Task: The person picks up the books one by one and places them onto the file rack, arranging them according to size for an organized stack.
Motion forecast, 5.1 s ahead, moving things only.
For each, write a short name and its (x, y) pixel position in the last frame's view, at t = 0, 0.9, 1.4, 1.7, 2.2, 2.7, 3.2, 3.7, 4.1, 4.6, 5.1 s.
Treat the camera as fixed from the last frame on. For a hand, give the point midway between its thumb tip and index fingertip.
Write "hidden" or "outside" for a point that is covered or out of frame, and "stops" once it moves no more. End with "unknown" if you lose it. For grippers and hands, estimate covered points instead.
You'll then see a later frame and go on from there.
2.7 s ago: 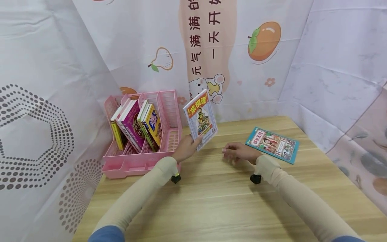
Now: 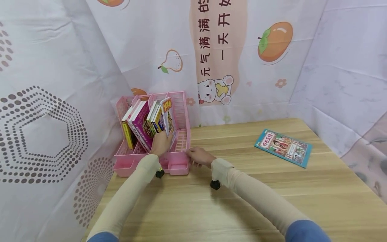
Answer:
left hand: (173, 138) (178, 134) (178, 134) (178, 133) (187, 134) (207, 134) (222, 142) (234, 152) (240, 156) (244, 159) (245, 161)
right hand: (188, 156) (188, 157) (189, 156) (190, 156) (201, 149) (223, 141) (240, 142) (260, 142) (278, 145) (299, 152) (299, 153)

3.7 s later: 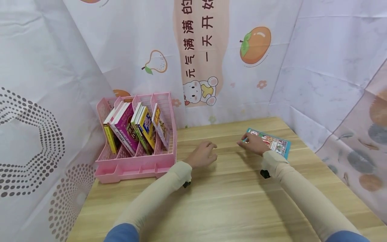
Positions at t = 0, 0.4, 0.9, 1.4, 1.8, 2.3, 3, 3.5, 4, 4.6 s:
teal illustrated book: (268, 143) (268, 143) (263, 145) (262, 144) (263, 147) (270, 147) (267, 149) (257, 143) (244, 139) (233, 140)
left hand: (220, 152) (226, 156) (230, 158) (231, 161) (229, 162) (227, 161) (225, 162) (225, 160) (236, 163) (232, 156)
right hand: (244, 142) (261, 143) (280, 149) (279, 150) (284, 153) (294, 159) (289, 160) (280, 154) (261, 150) (247, 153)

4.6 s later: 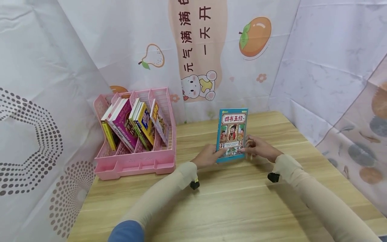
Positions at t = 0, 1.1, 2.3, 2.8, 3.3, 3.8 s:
teal illustrated book: (232, 135) (197, 117) (158, 114) (154, 116) (150, 117) (156, 120)
left hand: (232, 151) (199, 136) (164, 133) (158, 138) (155, 140) (161, 135)
right hand: (247, 148) (235, 150) (214, 156) (190, 159) (177, 154) (175, 152)

